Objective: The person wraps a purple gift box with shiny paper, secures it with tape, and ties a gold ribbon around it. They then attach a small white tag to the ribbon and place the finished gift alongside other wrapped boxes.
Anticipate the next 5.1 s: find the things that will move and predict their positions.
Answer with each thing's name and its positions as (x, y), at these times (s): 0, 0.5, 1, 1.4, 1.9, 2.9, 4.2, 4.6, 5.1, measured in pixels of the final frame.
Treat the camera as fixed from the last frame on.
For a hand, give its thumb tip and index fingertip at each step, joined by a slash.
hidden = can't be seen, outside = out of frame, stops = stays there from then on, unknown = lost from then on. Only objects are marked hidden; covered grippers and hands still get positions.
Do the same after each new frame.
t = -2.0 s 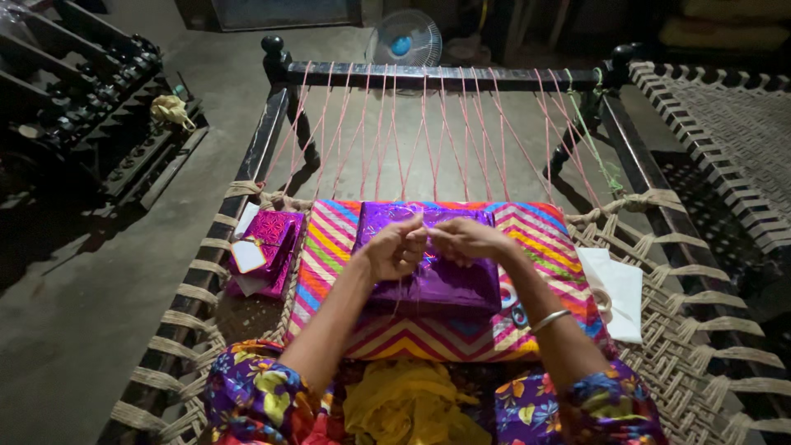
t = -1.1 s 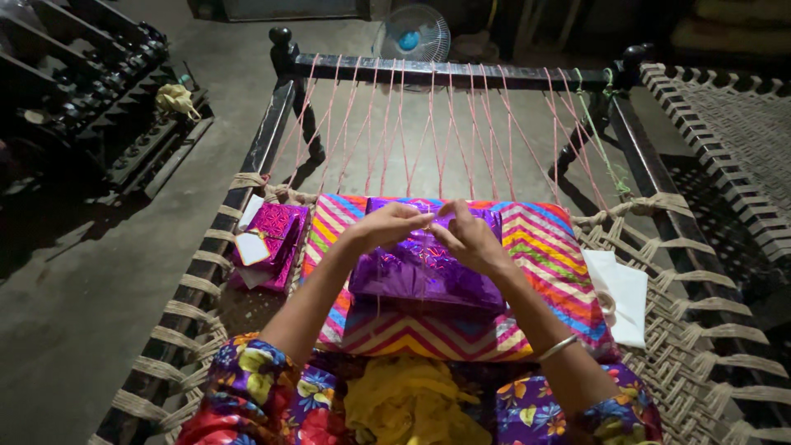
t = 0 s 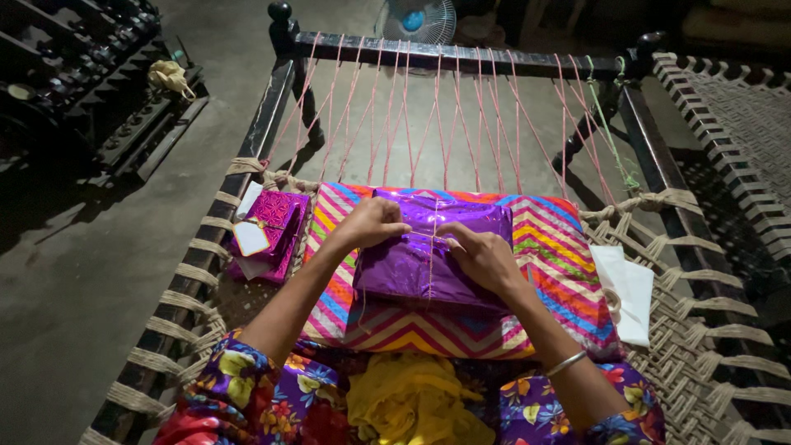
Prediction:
left hand: (409, 230)/(394, 228) (408, 237)/(400, 231) (424, 200)/(425, 218) (441, 221)/(445, 219) (439, 226)/(445, 218) (432, 227)/(437, 212) (425, 210)/(408, 229) (425, 200)/(425, 219) (431, 208)/(427, 219)
right hand: (446, 243)/(442, 228) (445, 254)/(435, 238) (444, 253)/(436, 240) (449, 246)/(449, 238) (462, 211)/(463, 208) (438, 228)/(439, 222) (455, 239)/(455, 236) (459, 229)/(449, 232) (449, 231)/(451, 235)

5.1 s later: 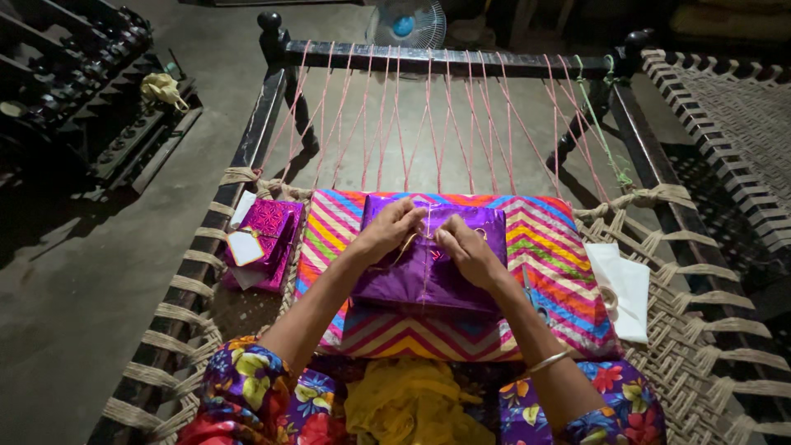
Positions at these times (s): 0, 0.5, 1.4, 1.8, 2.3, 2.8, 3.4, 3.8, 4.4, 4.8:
left hand: (424, 210)/(420, 222) (429, 212)/(411, 219) (424, 212)/(417, 220) (410, 208)/(417, 218) (427, 212)/(429, 216) (430, 222)/(433, 216) (433, 223)/(432, 222) (430, 219)/(430, 220) (427, 230)/(429, 223) (423, 234)/(427, 229)
right hand: (442, 233)/(444, 237) (441, 247)/(439, 244) (428, 238)/(429, 229) (427, 241)/(433, 234) (431, 242)/(433, 233) (452, 243)/(454, 237) (445, 217)/(444, 215) (433, 234)/(429, 229) (431, 241)/(431, 233) (428, 241)/(432, 235)

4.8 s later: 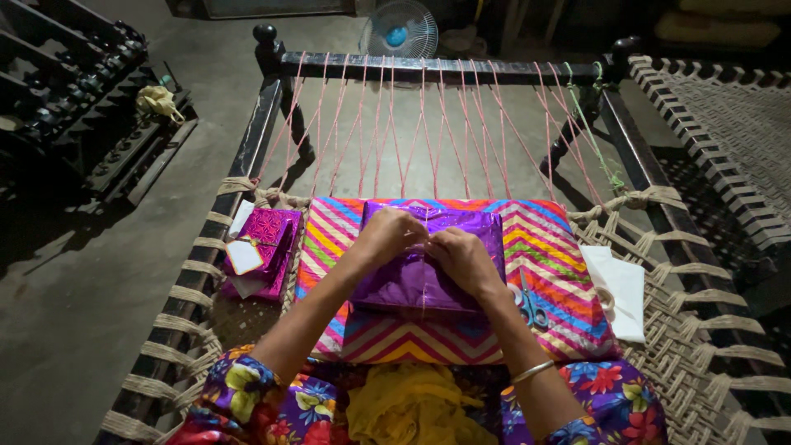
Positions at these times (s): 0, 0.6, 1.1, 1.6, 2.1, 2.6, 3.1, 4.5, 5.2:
left hand: (421, 240)/(425, 234) (425, 245)/(414, 251) (421, 234)/(418, 238) (411, 233)/(403, 212) (412, 232)/(404, 216) (421, 236)/(425, 226) (422, 228)/(417, 225) (416, 250)/(422, 241) (394, 238)/(393, 222)
right hand: (426, 246)/(430, 240) (429, 247)/(432, 229) (430, 254)/(439, 249) (440, 263)/(448, 262) (439, 267)/(449, 258) (439, 239)/(438, 225) (427, 255)/(436, 252) (432, 251)/(429, 240) (462, 243)/(473, 218)

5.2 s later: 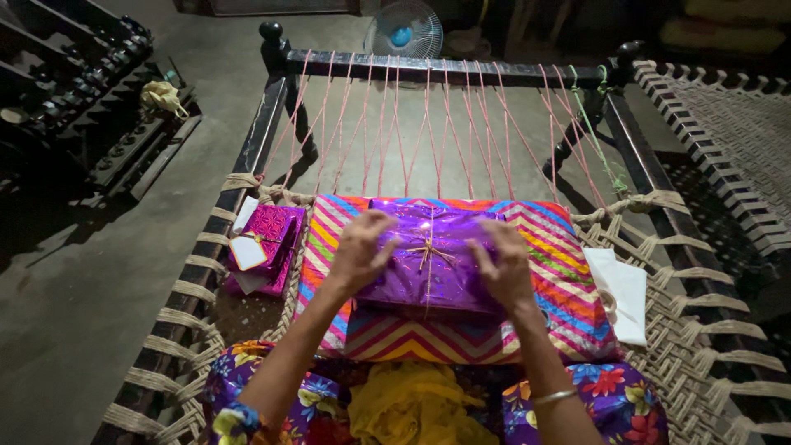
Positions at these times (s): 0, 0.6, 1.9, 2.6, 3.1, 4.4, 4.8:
large purple wrapped gift box: (430, 260) (442, 208) (416, 230) (373, 228) (375, 230) (370, 234) (367, 227)
thin gold ribbon: (428, 250) (440, 210) (418, 227) (373, 225) (374, 227) (368, 230) (366, 223)
left hand: (399, 239)/(398, 222) (317, 197)/(358, 191) (352, 237)/(346, 221) (284, 232)/(298, 223) (303, 235)/(302, 232) (308, 301)/(286, 248) (331, 283)/(307, 243)
right hand: (466, 244)/(478, 220) (565, 220)/(519, 214) (484, 245)/(479, 232) (446, 237)/(440, 223) (461, 254)/(463, 246) (508, 293)/(531, 264) (421, 278)/(433, 235)

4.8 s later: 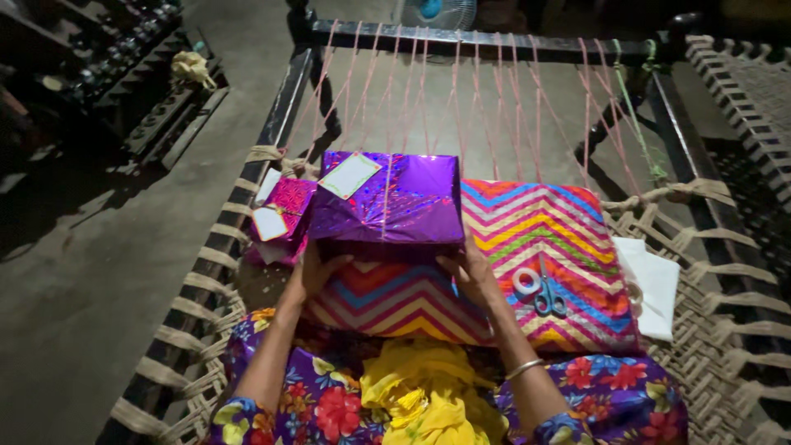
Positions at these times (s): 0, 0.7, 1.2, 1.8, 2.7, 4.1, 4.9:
small pink gift box with gold-edged tag: (283, 209) (288, 209) (281, 207) (289, 207) (500, 231) (474, 279) (474, 279)
medium pink wrapped gift box: (282, 246) (282, 246) (282, 246) (282, 246) (282, 246) (282, 246) (286, 220)
small white box with round label: (267, 185) (267, 185) (267, 185) (267, 185) (267, 185) (253, 179) (487, 281)
left hand: (349, 258)/(327, 218) (290, 219)/(289, 179) (304, 224)/(298, 216) (306, 225)/(263, 190) (468, 255)/(446, 190) (255, 195)/(256, 188) (296, 203)/(266, 176)
right hand: (438, 257)/(452, 215) (447, 272)/(479, 222) (429, 256)/(458, 203) (480, 238)/(496, 210) (523, 241)/(507, 230) (510, 265)/(527, 257) (513, 259)/(510, 253)

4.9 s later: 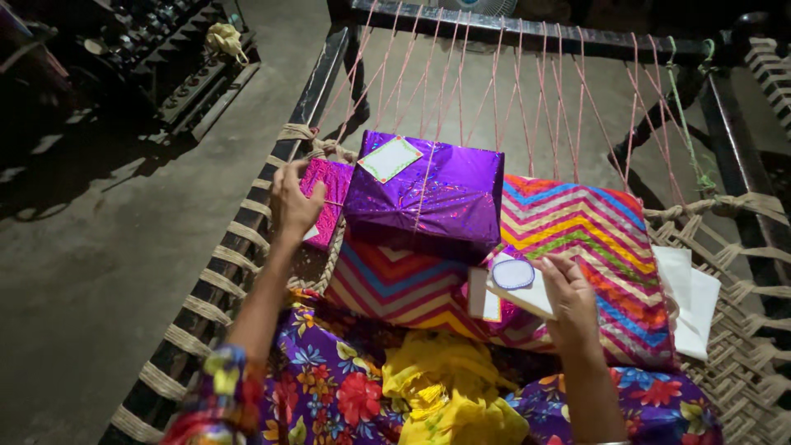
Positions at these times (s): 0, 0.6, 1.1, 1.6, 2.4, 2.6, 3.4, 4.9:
small pink gift box with gold-edged tag: (494, 294) (494, 294) (494, 294) (494, 294) (494, 294) (494, 294) (494, 294) (533, 275)
medium pink wrapped gift box: (321, 203) (323, 194) (513, 141) (590, 220) (559, 214) (557, 216) (573, 219) (573, 219)
small white box with round label: (523, 284) (512, 295) (520, 294) (520, 294) (520, 294) (520, 294) (520, 294) (639, 297)
white tape roll: (559, 286) (559, 286) (559, 286) (559, 286) (559, 286) (559, 286) (563, 286) (592, 293)
blue-handled scissors: (583, 304) (583, 304) (583, 304) (583, 304) (583, 304) (583, 304) (579, 304) (603, 322)
left hand: (331, 186)/(304, 156) (336, 218)/(298, 172) (442, 207)/(456, 109) (531, 213)/(533, 148) (414, 241)/(359, 180) (415, 241)/(361, 182) (504, 319)/(502, 244) (530, 304)/(559, 280)
right hand: (550, 263)/(547, 257) (536, 270)/(549, 259) (648, 229)/(625, 206) (632, 232)/(633, 228) (561, 246)/(605, 210) (559, 252)/(594, 216) (560, 304)/(575, 276) (622, 319)/(650, 290)

